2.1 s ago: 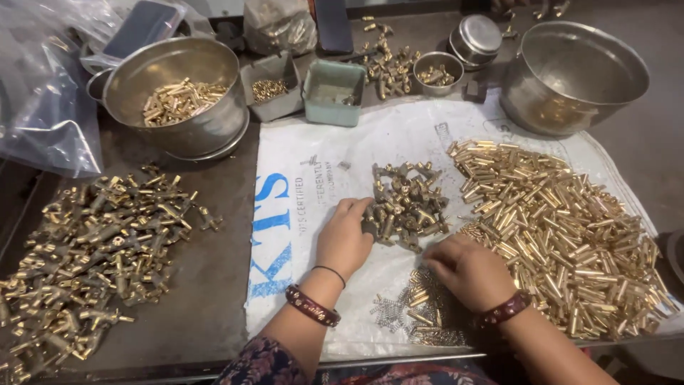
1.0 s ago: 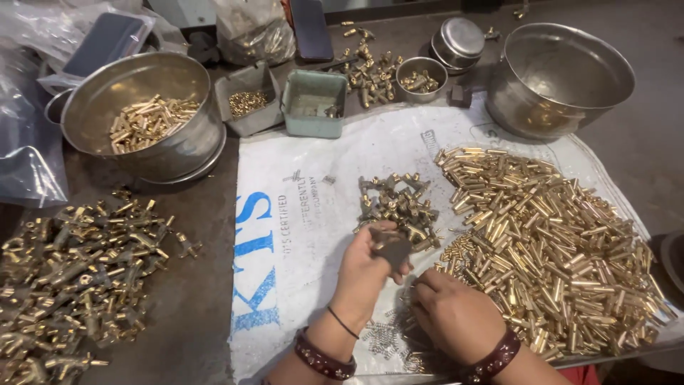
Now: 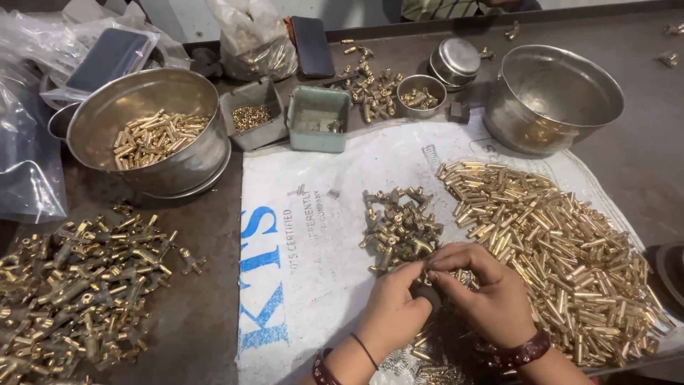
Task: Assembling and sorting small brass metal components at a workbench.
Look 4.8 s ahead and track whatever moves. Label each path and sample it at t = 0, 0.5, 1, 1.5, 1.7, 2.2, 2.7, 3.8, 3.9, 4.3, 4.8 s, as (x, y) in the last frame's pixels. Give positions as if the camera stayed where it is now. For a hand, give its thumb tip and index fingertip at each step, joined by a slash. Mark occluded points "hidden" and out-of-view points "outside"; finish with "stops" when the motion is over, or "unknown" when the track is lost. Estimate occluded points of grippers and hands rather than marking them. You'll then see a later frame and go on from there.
handful of brass valve bodies: (425, 277) (400, 255) (429, 282) (415, 275) (409, 286) (403, 285) (406, 287) (417, 270) (412, 275) (387, 254) (399, 272)
left hand: (428, 290)/(436, 262) (403, 277)/(420, 248) (437, 294)/(438, 273) (409, 256)/(426, 286) (406, 258)/(420, 284) (392, 259)/(409, 263) (401, 261)/(415, 264) (409, 270)/(425, 270) (420, 290)/(424, 261) (398, 266)/(411, 249) (403, 285)/(414, 260)
right hand: (439, 280)/(439, 270) (469, 234)/(466, 224) (458, 263)/(445, 250) (464, 235)/(458, 224) (451, 247)/(445, 239) (430, 284)/(419, 267) (423, 291)/(423, 276) (452, 256)/(454, 241) (459, 254)/(465, 233) (431, 276)/(423, 259) (434, 267)/(438, 257)

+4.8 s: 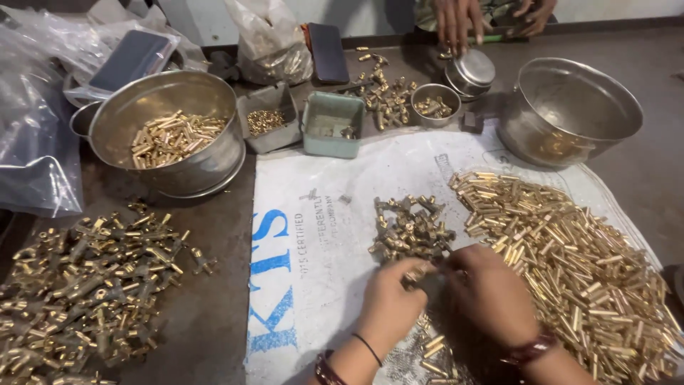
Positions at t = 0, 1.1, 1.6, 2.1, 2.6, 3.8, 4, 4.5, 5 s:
handful of brass valve bodies: (410, 279) (423, 273) (434, 286) (431, 313) (420, 301) (428, 312) (431, 301) (413, 273) (407, 267)
left hand: (414, 293)/(427, 268) (427, 291)/(434, 266) (436, 305)/(442, 279) (447, 288)/(448, 308) (427, 274)/(437, 284) (422, 280)/(435, 283) (428, 282)/(441, 298) (426, 295)/(433, 271) (423, 276)/(430, 269)
right hand: (446, 276)/(451, 266) (479, 234)/(487, 230) (463, 272)/(451, 256) (456, 291)/(435, 252) (461, 258)/(457, 251) (447, 275)/(446, 268) (446, 240)/(441, 225) (483, 237)/(479, 219) (453, 296)/(437, 279)

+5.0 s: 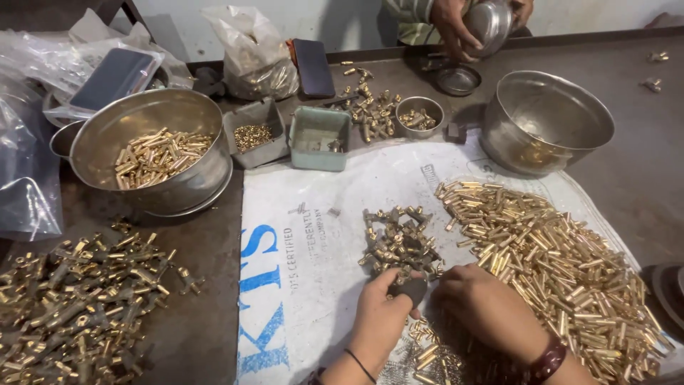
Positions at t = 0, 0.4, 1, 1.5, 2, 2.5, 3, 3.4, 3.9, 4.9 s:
handful of brass valve bodies: (401, 278) (412, 286) (406, 276) (389, 267) (416, 292) (421, 302) (422, 291) (420, 296) (429, 303) (405, 300)
left hand: (417, 287)/(423, 279) (418, 302)/(429, 281) (419, 291)/(425, 266) (398, 285)/(405, 258) (419, 305)/(435, 282) (438, 311)/(438, 291) (428, 308)/(444, 291) (427, 312)/(438, 292) (437, 318)/(449, 296) (403, 278)/(421, 287)
right hand: (447, 306)/(431, 289) (453, 292)/(453, 278) (463, 287)/(452, 268) (448, 292)/(435, 275) (448, 292)/(444, 274) (443, 298)/(441, 286) (467, 243)/(465, 232) (448, 281)/(435, 264) (453, 287)/(442, 274) (452, 266)/(452, 257)

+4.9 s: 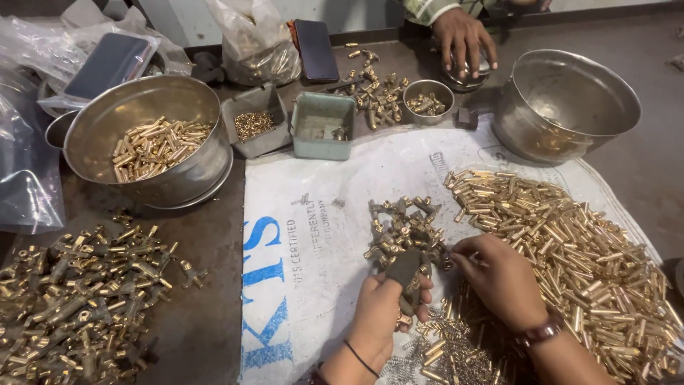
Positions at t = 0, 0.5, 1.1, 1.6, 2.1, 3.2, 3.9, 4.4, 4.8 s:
handful of brass valve bodies: (409, 299) (410, 307) (410, 308) (417, 311) (407, 302) (424, 273) (430, 294) (431, 308) (428, 307)
left hand: (407, 276)/(426, 285) (404, 270)/(422, 279) (412, 280)/(429, 278) (420, 292)/(430, 272) (407, 270)/(423, 261) (432, 292)/(439, 262) (441, 311)/(445, 293) (453, 318)/(450, 303) (454, 321)/(457, 308)
right hand: (459, 263)/(459, 253) (434, 298)/(434, 283) (459, 246)/(456, 238) (457, 267)/(448, 247) (453, 294)/(456, 279) (477, 271)/(465, 267) (465, 298)/(457, 276) (460, 292)/(452, 285) (456, 302)/(447, 292)

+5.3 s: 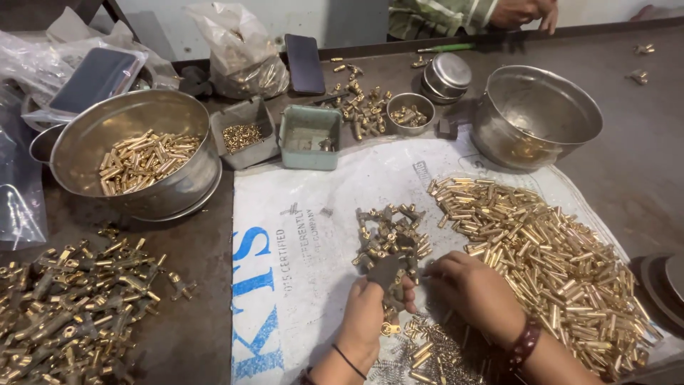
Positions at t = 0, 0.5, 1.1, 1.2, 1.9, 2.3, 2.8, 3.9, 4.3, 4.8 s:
handful of brass valve bodies: (393, 305) (397, 309) (403, 324) (403, 323) (0, 309) hidden hidden hidden hidden hidden
handful of brass valve bodies: hidden hidden hidden hidden hidden (382, 282) (383, 282) (401, 308) (409, 312) (399, 304)
left hand: (387, 270)/(407, 285) (391, 274)/(412, 286) (407, 289)/(421, 290) (402, 285)/(417, 285) (138, 276)/(106, 246) (377, 296)/(367, 284) (407, 298)/(398, 269) (408, 329)/(411, 303) (413, 331)/(420, 305) (402, 329)/(416, 304)
right hand: (430, 288)/(422, 273) (427, 286)/(419, 270) (427, 307)/(429, 292) (429, 311)/(433, 297) (476, 313)/(478, 304) (473, 313)/(475, 305) (405, 339)/(401, 326) (446, 308)/(435, 295) (443, 313)/(437, 293) (463, 260)/(460, 249)

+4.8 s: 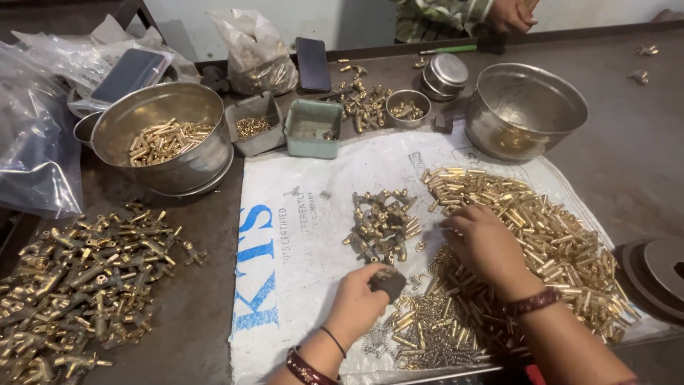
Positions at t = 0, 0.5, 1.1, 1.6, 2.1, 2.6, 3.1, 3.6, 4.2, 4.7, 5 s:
handful of brass valve bodies: (385, 275) (382, 273) (391, 277) (390, 284) (373, 281) (371, 279) (368, 276) (375, 285) (378, 289) stops
left hand: (386, 297)/(400, 275) (385, 292)/(394, 271) (387, 298)/(398, 280) (392, 302)/(406, 288) (374, 265)/(388, 280) (368, 262)/(383, 274) (359, 258)/(377, 276) (371, 263)/(384, 280) (372, 272)/(386, 282) (380, 271)/(394, 283) (378, 270)/(392, 279)
right hand: (445, 237)/(443, 227) (410, 242)/(414, 233) (416, 263)/(407, 255) (405, 276)/(399, 269) (428, 259)/(424, 250) (390, 299)/(393, 289) (393, 300)/(400, 294) (389, 279)/(391, 270) (386, 284)/(391, 270) (399, 281)/(397, 272) (400, 277)/(402, 268)

